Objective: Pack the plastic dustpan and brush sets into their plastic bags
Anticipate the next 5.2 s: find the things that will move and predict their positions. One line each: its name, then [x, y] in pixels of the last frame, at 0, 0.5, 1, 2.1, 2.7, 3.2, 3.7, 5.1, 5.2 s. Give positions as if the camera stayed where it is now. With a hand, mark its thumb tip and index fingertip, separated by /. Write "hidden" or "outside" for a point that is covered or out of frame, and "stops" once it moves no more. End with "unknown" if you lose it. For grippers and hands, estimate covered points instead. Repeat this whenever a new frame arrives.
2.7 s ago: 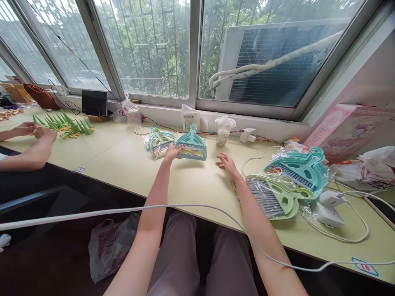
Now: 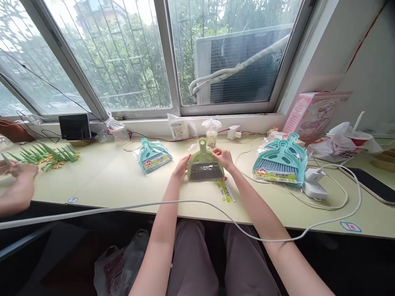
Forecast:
green dustpan and brush set: [205, 164] [197, 157] [196, 161] [201, 151] [198, 152] [198, 148] hidden [205, 150] [203, 150]
yellow printed label card: [225, 190] [225, 190] [225, 190] [216, 162] [219, 164] [219, 151] [215, 156] [210, 155] [208, 154]
clear plastic bag: [206, 167] [194, 149] [189, 141] [190, 128] [179, 160] stops
left hand: [192, 153]/[196, 156] [179, 152]/[181, 154] [172, 154]/[176, 152] [193, 151]/[192, 151] [190, 152]/[189, 152] [198, 154]/[191, 151] unknown
right hand: [211, 153]/[212, 154] [211, 156]/[212, 164] [204, 163]/[207, 163] [213, 159]/[213, 161] [219, 170]/[218, 163] [220, 151]/[220, 152] [217, 153]/[218, 155] [220, 153]/[218, 154] [221, 153]/[219, 154]

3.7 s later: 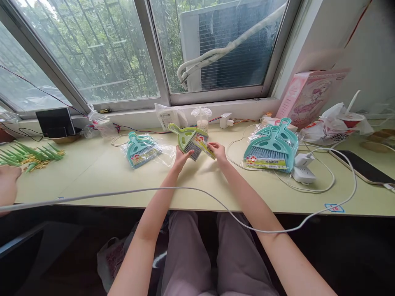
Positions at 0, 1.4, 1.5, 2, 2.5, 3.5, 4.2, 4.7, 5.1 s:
green dustpan and brush set: hidden [193, 141] [191, 140] [189, 140] [192, 141] [196, 139] [197, 139] [205, 141] [201, 152]
yellow printed label card: [204, 146] [199, 145] [196, 144] [194, 143] [197, 144] [200, 144] [201, 144] [210, 145] [208, 152]
right hand: [206, 143]/[207, 145] [209, 143]/[207, 144] [210, 143]/[208, 144] [208, 144]/[210, 146] [206, 149]/[209, 149] [199, 146]/[204, 142] [200, 146]/[205, 143] [209, 148]/[214, 143] [209, 155]/[209, 150]

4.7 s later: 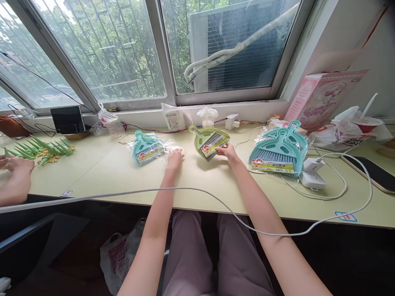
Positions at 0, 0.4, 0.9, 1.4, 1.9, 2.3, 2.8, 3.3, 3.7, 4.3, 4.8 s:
green dustpan and brush set: [210, 141] [206, 152] [200, 156] [198, 154] [195, 142] [197, 142] [205, 139] [213, 140] [201, 141] stops
yellow printed label card: [215, 146] [212, 153] [206, 157] [201, 155] [201, 148] [201, 147] [208, 144] [214, 145] [204, 147] stops
clear plastic bag: [169, 149] [175, 152] [175, 147] [184, 141] [187, 130] [193, 135] [202, 134] [213, 137] [202, 139] [203, 140] [204, 142]
left hand: [186, 154]/[186, 151] [183, 156]/[177, 146] [179, 147]/[179, 140] [188, 147]/[188, 144] [176, 139]/[163, 135] [185, 143]/[176, 141] [198, 148]/[200, 145] [207, 157]/[206, 149] [196, 146]/[194, 143] [200, 151]/[193, 144] [202, 151]/[195, 145]
right hand: [214, 148]/[219, 144] [214, 155]/[214, 151] [209, 159]/[209, 153] [203, 157]/[205, 152] [200, 151]/[206, 147] [199, 149]/[206, 147] [207, 147]/[213, 146] [213, 146]/[218, 146] [203, 149]/[209, 147] stops

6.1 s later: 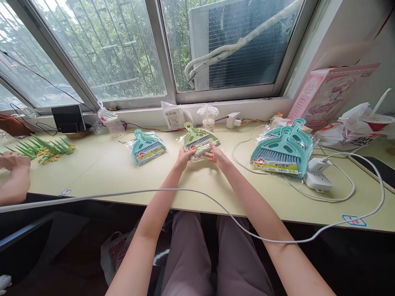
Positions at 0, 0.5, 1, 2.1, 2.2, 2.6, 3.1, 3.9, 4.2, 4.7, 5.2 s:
green dustpan and brush set: [200, 141] [191, 142] [200, 143] [202, 141] [201, 141] [203, 142] [148, 149] stops
yellow printed label card: [202, 147] [194, 147] [202, 150] [203, 151] [202, 149] [203, 152] [153, 157] stops
clear plastic bag: [200, 141] [191, 142] [200, 143] [202, 141] [201, 141] [203, 142] [148, 149] stops
teal plastic dustpan: [280, 152] [280, 152] [280, 152] [280, 152] [280, 152] [280, 152] [280, 152] [280, 152] [276, 149] [255, 149] [205, 149]
teal hand brush: [278, 153] [278, 153] [278, 153] [278, 153] [278, 153] [278, 153] [278, 153] [278, 153] [274, 151] [256, 152] [205, 151]
yellow printed label card: [275, 166] [275, 166] [275, 166] [275, 166] [275, 166] [275, 166] [275, 166] [275, 166] [275, 166] [257, 159] [199, 188]
clear plastic bag: hidden hidden hidden hidden hidden hidden hidden hidden [282, 146] [259, 146] [204, 144]
left hand: [198, 151]/[192, 144] [186, 151]/[184, 145] [196, 155]/[196, 148] [196, 149]/[195, 149] [194, 148]/[192, 149] [195, 151]/[192, 150] [144, 165]/[142, 168] [139, 154]/[123, 149] [197, 157]/[200, 153] [189, 145]/[192, 147] [200, 151]/[199, 148]
right hand: [207, 144]/[204, 146] [212, 147]/[208, 147] [215, 141]/[215, 144] [214, 145]/[216, 142] [213, 144]/[214, 142] [210, 152]/[217, 144] [204, 150]/[203, 151] [224, 147]/[223, 138] [287, 140]/[289, 131] [270, 135]/[263, 133] [209, 138]/[208, 131]

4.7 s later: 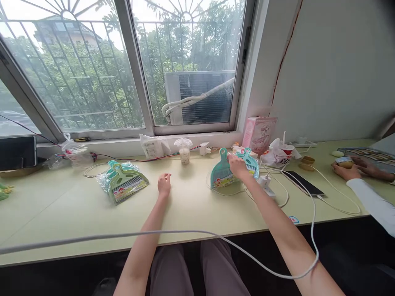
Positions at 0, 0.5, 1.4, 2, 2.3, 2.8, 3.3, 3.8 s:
teal plastic dustpan: [224, 173] [183, 177] [169, 165] [181, 166] [182, 164] [179, 174] [182, 168] [187, 174]
teal hand brush: [225, 175] [184, 178] [171, 167] [182, 168] [183, 166] [181, 174] [183, 169] [190, 169]
yellow printed label card: [226, 181] [181, 218] [173, 204] [191, 182] [192, 184] [192, 184] [192, 184] hidden
clear plastic bag: [225, 170] [182, 173] [166, 162] [176, 156] [173, 154] [157, 157] [137, 196] [137, 196]
left hand: [169, 174]/[172, 176] [179, 179]/[179, 176] [162, 169]/[163, 169] [173, 170]/[174, 169] [172, 168]/[179, 168] [142, 178]/[149, 170] [171, 167]/[179, 167] [186, 175]/[185, 172]
right hand: [231, 161]/[227, 160] [187, 166]/[185, 161] [185, 202]/[180, 198] [191, 170]/[191, 175] [188, 171]/[189, 172] [189, 177]/[190, 174] [188, 174]/[191, 174] [191, 167]/[191, 163]

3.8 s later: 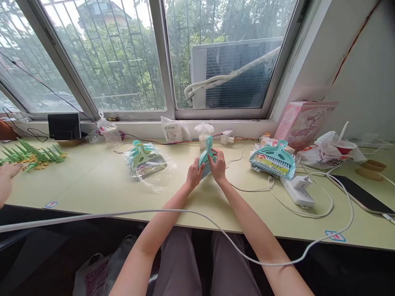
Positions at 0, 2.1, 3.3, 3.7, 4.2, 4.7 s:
teal plastic dustpan: [205, 161] [193, 175] [204, 167] [207, 171] [206, 169] [194, 159]
teal hand brush: [209, 156] [222, 176] [206, 167] [207, 169] [206, 169] [195, 160]
left hand: [204, 162]/[203, 158] [187, 162]/[186, 164] [203, 161]/[201, 154] [204, 161]/[204, 156] [202, 160]/[201, 155] [192, 160]/[188, 156]
right hand: [210, 154]/[211, 150] [217, 166]/[224, 170] [210, 154]/[212, 155] [210, 155]/[209, 153] [213, 153]/[208, 153] [219, 166]/[221, 166]

